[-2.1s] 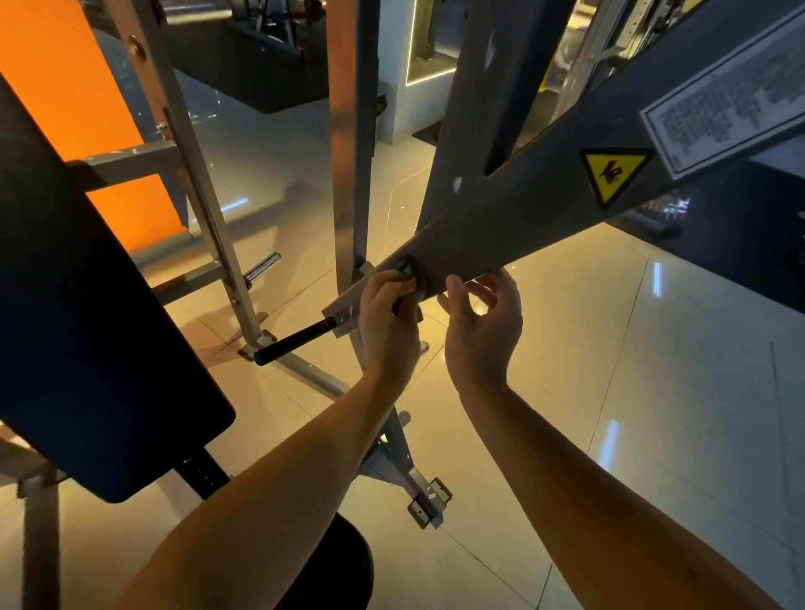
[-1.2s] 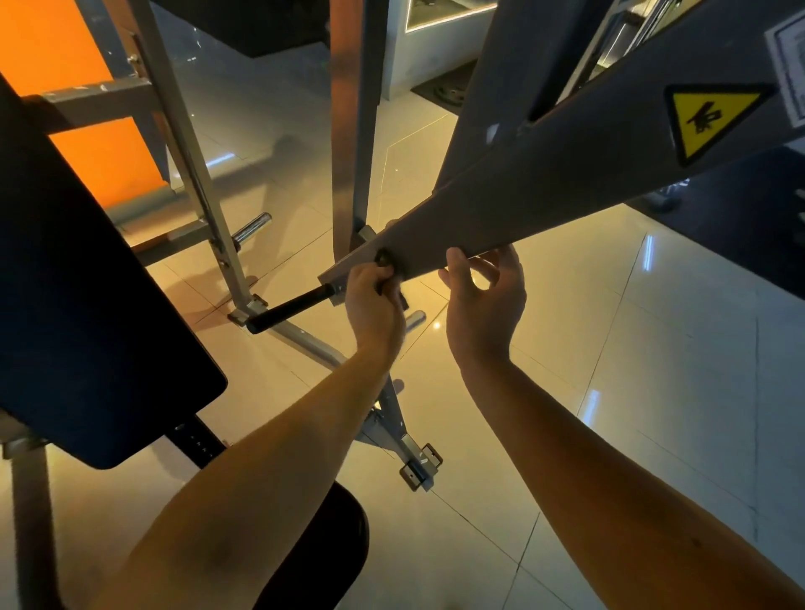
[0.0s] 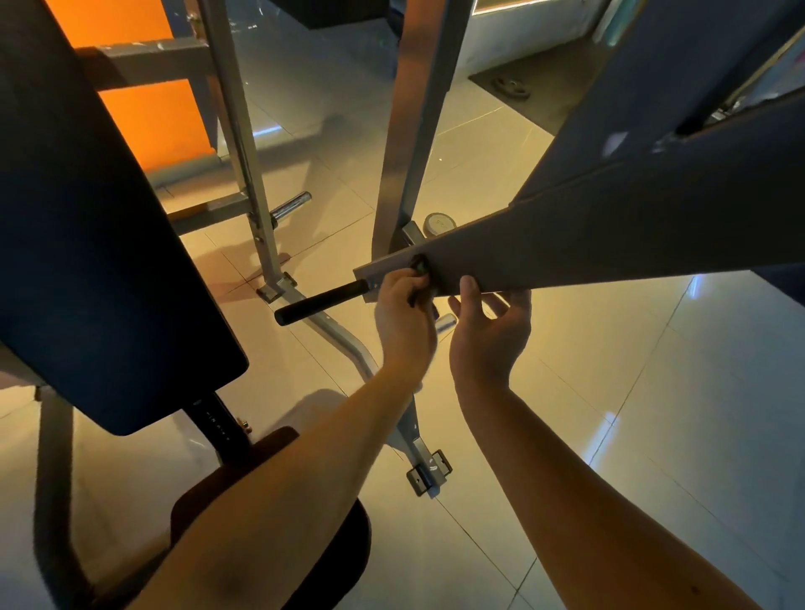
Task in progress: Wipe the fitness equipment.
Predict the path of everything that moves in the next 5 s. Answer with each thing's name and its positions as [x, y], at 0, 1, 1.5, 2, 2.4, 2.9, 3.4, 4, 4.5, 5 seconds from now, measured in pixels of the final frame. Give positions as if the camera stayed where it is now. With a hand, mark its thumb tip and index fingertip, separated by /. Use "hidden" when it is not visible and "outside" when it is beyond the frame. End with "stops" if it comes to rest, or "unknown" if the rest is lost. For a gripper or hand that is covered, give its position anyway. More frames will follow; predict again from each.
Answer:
dark cleaning cloth with green patch: [420, 270] [386, 282] [372, 282] [369, 278] [366, 269] [407, 283] [473, 289] outside hidden hidden
left hand: [417, 288]/[426, 280] [384, 290]/[388, 283] [371, 285]/[373, 279] [365, 287]/[373, 279] [367, 281]/[375, 272] [402, 290]/[407, 283] [503, 231]/[508, 253] unknown
right hand: [466, 272]/[503, 258] [451, 279]/[481, 268] [451, 279]/[476, 268] [451, 277]/[479, 264] [450, 277]/[476, 264] [449, 278]/[475, 269] [486, 270]/[478, 266] unknown

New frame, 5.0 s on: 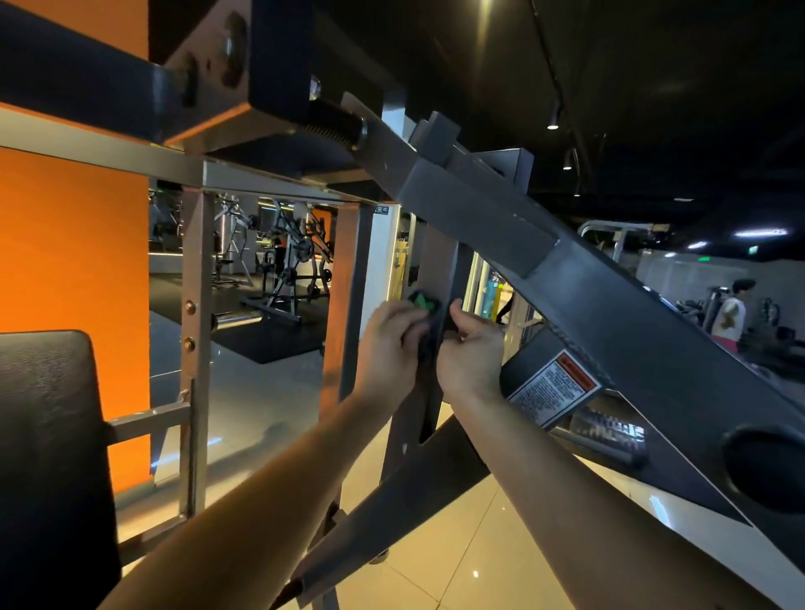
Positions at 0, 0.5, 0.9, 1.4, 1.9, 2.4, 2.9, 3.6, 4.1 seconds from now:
dark cleaning cloth with green patch: [424, 309] [411, 366] [423, 363] [424, 339] [417, 339] [399, 470] [396, 423] [405, 450] [321, 373]
left hand: [419, 324]/[426, 311] [407, 378]/[414, 367] [416, 382]/[428, 373] [415, 348]/[423, 332] [408, 348]/[414, 335] [398, 468]/[408, 463] [391, 428]/[399, 418] [405, 450]/[416, 442] [314, 337]/[331, 334]
right hand: [446, 335]/[449, 299] [448, 331]/[459, 303] [451, 334]/[459, 303] [449, 335]/[453, 303] [450, 335]/[458, 305] [436, 351]/[451, 316] [438, 350]/[448, 314] [436, 352]/[447, 314] [337, 341]/[322, 340]

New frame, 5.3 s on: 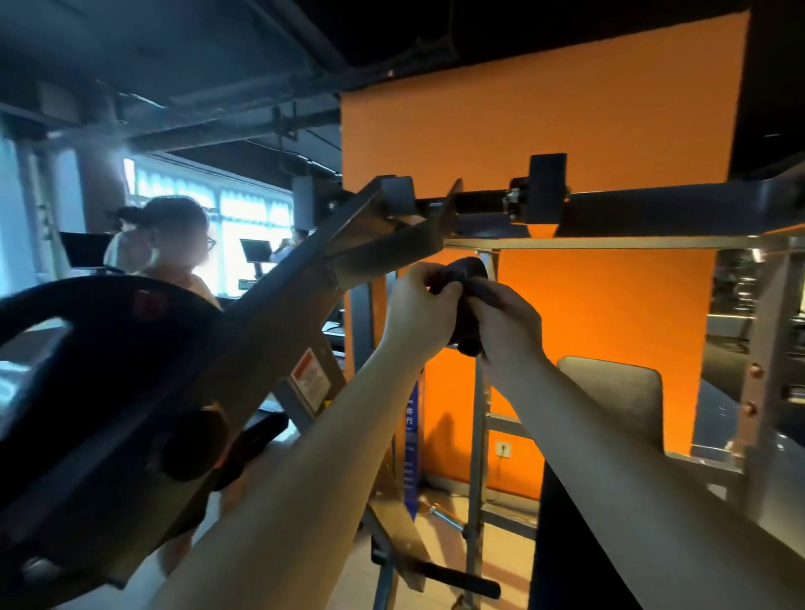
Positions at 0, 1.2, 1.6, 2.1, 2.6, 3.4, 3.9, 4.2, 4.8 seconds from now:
dark cleaning cloth with green patch: [464, 302] [394, 494] [369, 465] [358, 461] [354, 464] [362, 475] [366, 446] [346, 434] [363, 450]
left hand: [452, 280]/[453, 271] [372, 479]/[387, 470] [326, 460]/[323, 464] [310, 441]/[305, 443] [311, 443]/[305, 443] [311, 443]/[303, 439] [312, 444]/[304, 440] [319, 454]/[309, 452] [342, 463]/[315, 455]
right hand: [462, 297]/[465, 281] [402, 471]/[402, 469] [383, 448]/[370, 444] [360, 461]/[359, 449] [349, 464]/[349, 458] [361, 462]/[357, 457] [362, 452]/[360, 430] [352, 433]/[352, 415] [363, 459]/[360, 439]

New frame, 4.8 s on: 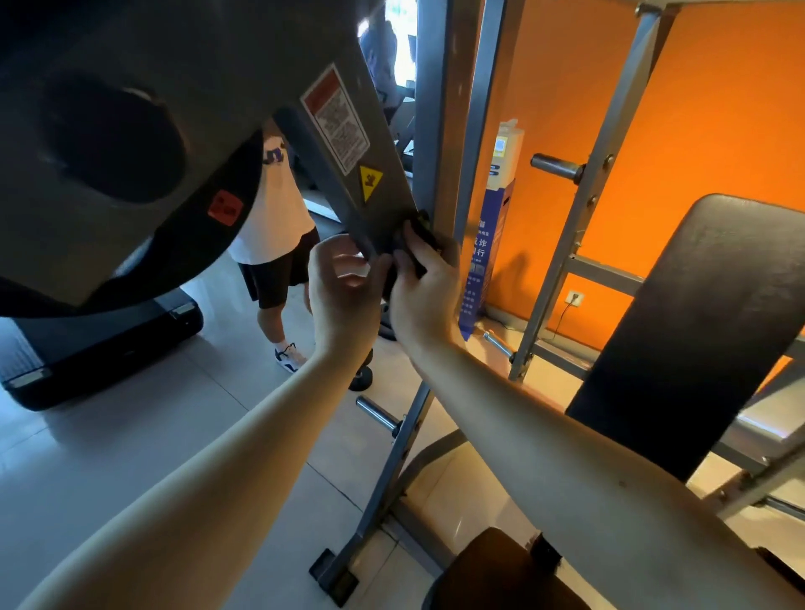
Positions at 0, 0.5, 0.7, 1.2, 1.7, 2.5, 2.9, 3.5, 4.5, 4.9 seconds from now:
dark cleaning cloth with green patch: [410, 248] [435, 304] [422, 328] [416, 375] [438, 304] [445, 307] [440, 300] [432, 308] [460, 351] [462, 366]
left hand: [383, 256]/[353, 243] [386, 269]/[360, 255] [390, 292]/[375, 284] [409, 366]/[414, 359] [395, 301]/[382, 295] [405, 290]/[383, 283] [405, 291]/[381, 285] [409, 312]/[391, 307] [436, 340]/[421, 336] [435, 342]/[424, 333]
right hand: [409, 258]/[408, 235] [440, 297]/[444, 289] [432, 310]/[434, 292] [441, 361]/[446, 360] [441, 299]/[447, 292] [449, 311]/[446, 306] [438, 309]/[433, 301] [431, 320]/[428, 308] [459, 357]/[457, 351] [466, 371]/[463, 367]

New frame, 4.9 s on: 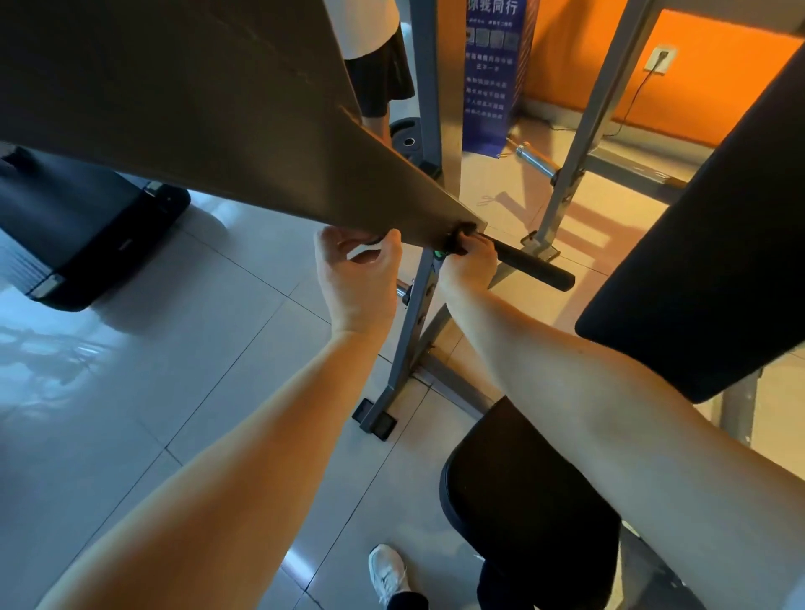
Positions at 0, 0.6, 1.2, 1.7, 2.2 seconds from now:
dark cleaning cloth with green patch: [458, 239] [466, 240] [454, 236] [423, 232] [290, 229]
left hand: [389, 228]/[362, 217] [392, 230]/[362, 216] [372, 230]/[354, 222] [294, 219]/[290, 221] [244, 219]/[257, 216]
right hand: [464, 246]/[460, 238] [466, 243]/[465, 232] [464, 236]/[459, 225] [434, 225]/[424, 215] [319, 206]/[277, 172]

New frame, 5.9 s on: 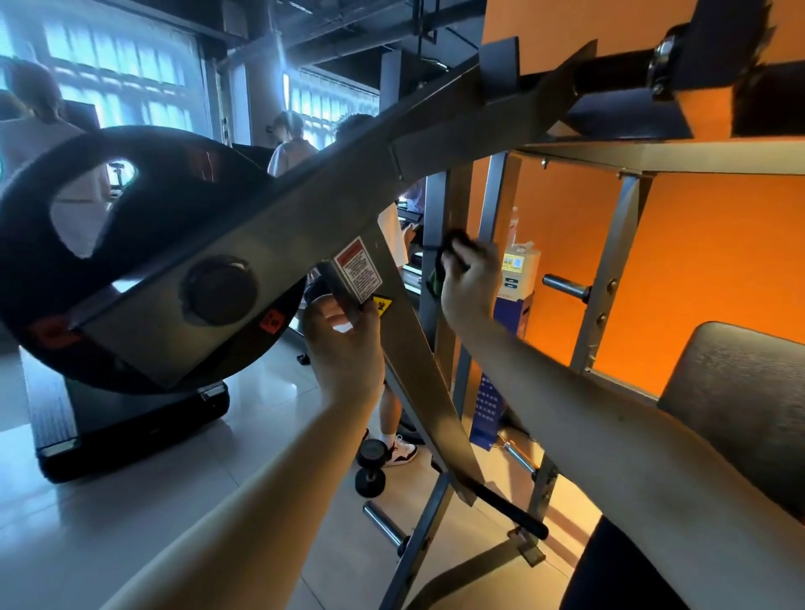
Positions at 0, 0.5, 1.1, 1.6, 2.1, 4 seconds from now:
dark cleaning cloth with green patch: hidden hidden [439, 322] [448, 346] [371, 310] hidden
left hand: [369, 300]/[349, 294] [373, 305]/[346, 300] [374, 302]/[349, 300] [371, 301]/[347, 297] [351, 308]/[347, 305] [391, 351]/[366, 343]

